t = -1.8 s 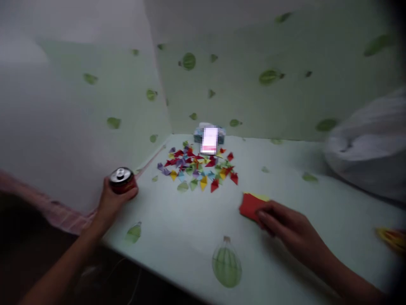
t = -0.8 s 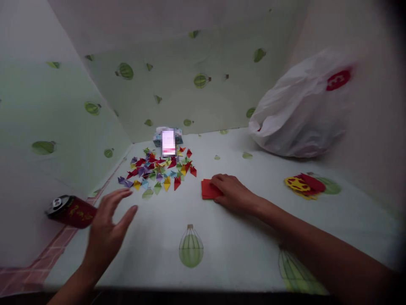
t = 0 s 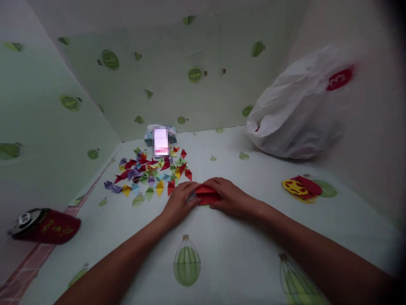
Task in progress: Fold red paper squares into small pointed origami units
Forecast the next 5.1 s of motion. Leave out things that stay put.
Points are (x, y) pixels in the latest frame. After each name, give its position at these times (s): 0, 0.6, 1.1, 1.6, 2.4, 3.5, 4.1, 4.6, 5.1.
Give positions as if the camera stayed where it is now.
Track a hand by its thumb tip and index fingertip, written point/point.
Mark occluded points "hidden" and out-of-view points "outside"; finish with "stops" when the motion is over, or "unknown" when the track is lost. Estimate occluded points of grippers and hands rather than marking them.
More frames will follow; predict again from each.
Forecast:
stack of paper squares: (208, 198) (206, 189) stops
red origami paper sheet: (206, 191) (196, 188) (199, 194) (201, 197) (202, 195) (198, 196) stops
left hand: (199, 198)/(202, 186) (190, 187)/(184, 198) (196, 193)/(193, 192) (191, 195)/(194, 194) (190, 198)/(196, 192) (197, 196)/(196, 202) (198, 197)/(197, 202) (197, 195)/(194, 196) (191, 191)/(189, 196)
right hand: (210, 204)/(201, 189) (212, 181)/(214, 190) (204, 193)/(208, 193) (209, 193)/(207, 193) (210, 193)/(210, 193) (204, 193)/(207, 199) (203, 197)/(210, 204) stops

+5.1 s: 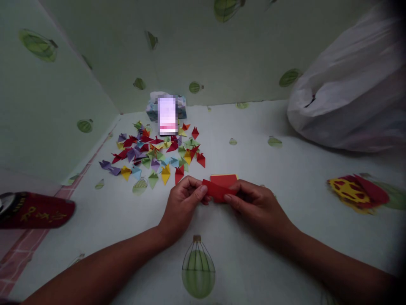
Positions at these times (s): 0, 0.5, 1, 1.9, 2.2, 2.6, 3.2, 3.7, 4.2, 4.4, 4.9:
red origami paper sheet: (218, 191) (217, 192) (217, 192) (220, 200) (220, 206) (221, 208) (220, 205) (219, 205) (221, 201) (217, 204) (218, 207)
left hand: (208, 186)/(204, 190) (207, 187)/(202, 195) (209, 189)/(206, 177) (215, 197)/(212, 199) (218, 202)/(217, 206) (219, 202)/(215, 210) (216, 199)/(211, 210) (224, 209)/(218, 218) (222, 206)/(213, 221) (222, 207)/(214, 217) (224, 205)/(211, 212)
right hand: (223, 194)/(230, 204) (224, 195)/(232, 206) (225, 195)/(236, 206) (226, 196)/(233, 207) (222, 201)/(228, 209) (225, 199)/(232, 209) (224, 199)/(237, 214) (225, 203)/(232, 217) (225, 199)/(237, 212) (223, 202)/(235, 212) (224, 197)/(237, 210)

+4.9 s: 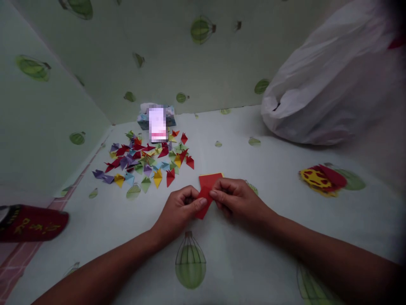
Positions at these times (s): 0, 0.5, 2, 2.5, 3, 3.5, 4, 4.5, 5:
red origami paper sheet: (204, 202) (205, 200) (201, 200) (202, 199) (199, 202) (196, 204) (198, 204) (203, 205) (202, 207)
left hand: (209, 199)/(198, 207) (207, 198)/(199, 203) (203, 190)/(197, 198) (202, 193)/(199, 191) (199, 194)/(198, 193) (199, 195)/(200, 194) (202, 191)/(201, 195) (205, 193)/(204, 194) (202, 196)/(202, 195)
right hand: (208, 192)/(220, 202) (211, 189)/(217, 201) (209, 191)/(209, 190) (211, 194)/(210, 190) (211, 196)/(208, 195) (211, 199)/(206, 198) (210, 200)/(205, 199) (210, 195)/(209, 195) (210, 198)/(208, 195)

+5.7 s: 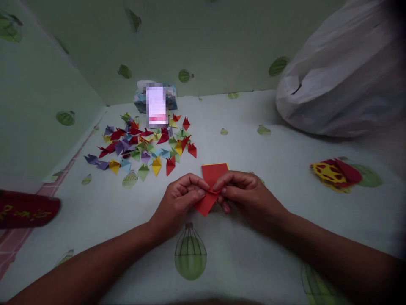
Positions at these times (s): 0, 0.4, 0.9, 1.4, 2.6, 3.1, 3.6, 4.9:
left hand: (206, 190)/(206, 189) (206, 191)/(206, 191) (210, 188)/(207, 190) (207, 183)/(204, 185) (207, 189)/(208, 188) (207, 190)/(207, 189) (210, 188)/(207, 188) (216, 190)/(207, 199)
right hand: (217, 191)/(215, 191) (222, 192)/(214, 193) (219, 190)/(212, 193) (212, 192)/(211, 188) (216, 191)/(213, 190) (216, 191)/(212, 191) (216, 194)/(209, 194) (208, 193)/(223, 207)

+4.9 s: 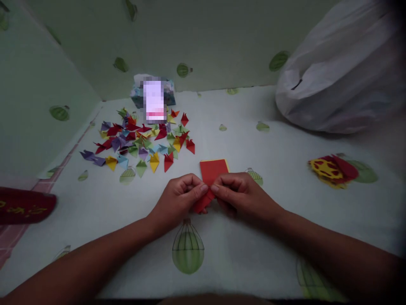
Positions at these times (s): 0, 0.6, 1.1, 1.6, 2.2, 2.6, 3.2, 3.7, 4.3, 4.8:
red origami paper sheet: (204, 198) (207, 192) (210, 192) (208, 196) (209, 197) (211, 195) (207, 193) stops
left hand: (213, 186)/(204, 195) (203, 179)/(205, 176) (208, 189)/(200, 192) (207, 188)/(203, 186) (206, 183)/(204, 182) (211, 190)/(205, 180) (206, 183)/(199, 180) (208, 183)/(206, 183) (208, 184)/(203, 183) (210, 185)/(201, 182)
right hand: (206, 189)/(221, 202) (212, 180)/(222, 191) (212, 180)/(213, 188) (211, 190)/(209, 190) (215, 190)/(212, 194) (216, 189)/(214, 194) (213, 188)/(210, 184) (216, 188)/(213, 188) (215, 184)/(212, 184) (208, 181)/(214, 192)

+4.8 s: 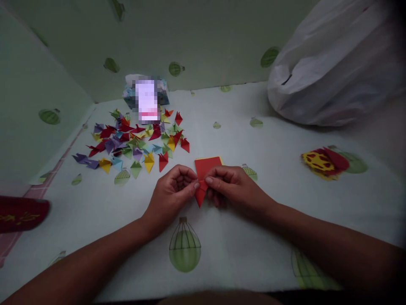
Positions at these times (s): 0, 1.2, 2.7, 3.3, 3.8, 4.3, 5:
red origami paper sheet: (201, 191) (199, 185) (198, 195) (197, 190) (200, 179) (201, 184) (200, 185)
left hand: (204, 183)/(195, 180) (200, 179)/(196, 184) (202, 181)/(195, 191) (199, 178)/(193, 187) (197, 177)/(190, 183) (200, 183)/(195, 186) (198, 181)/(194, 186)
right hand: (202, 179)/(208, 190) (206, 180)/(208, 188) (199, 186)/(210, 196) (198, 186)/(202, 189) (202, 177)/(209, 185) (202, 189)/(201, 194) (203, 191)/(201, 197)

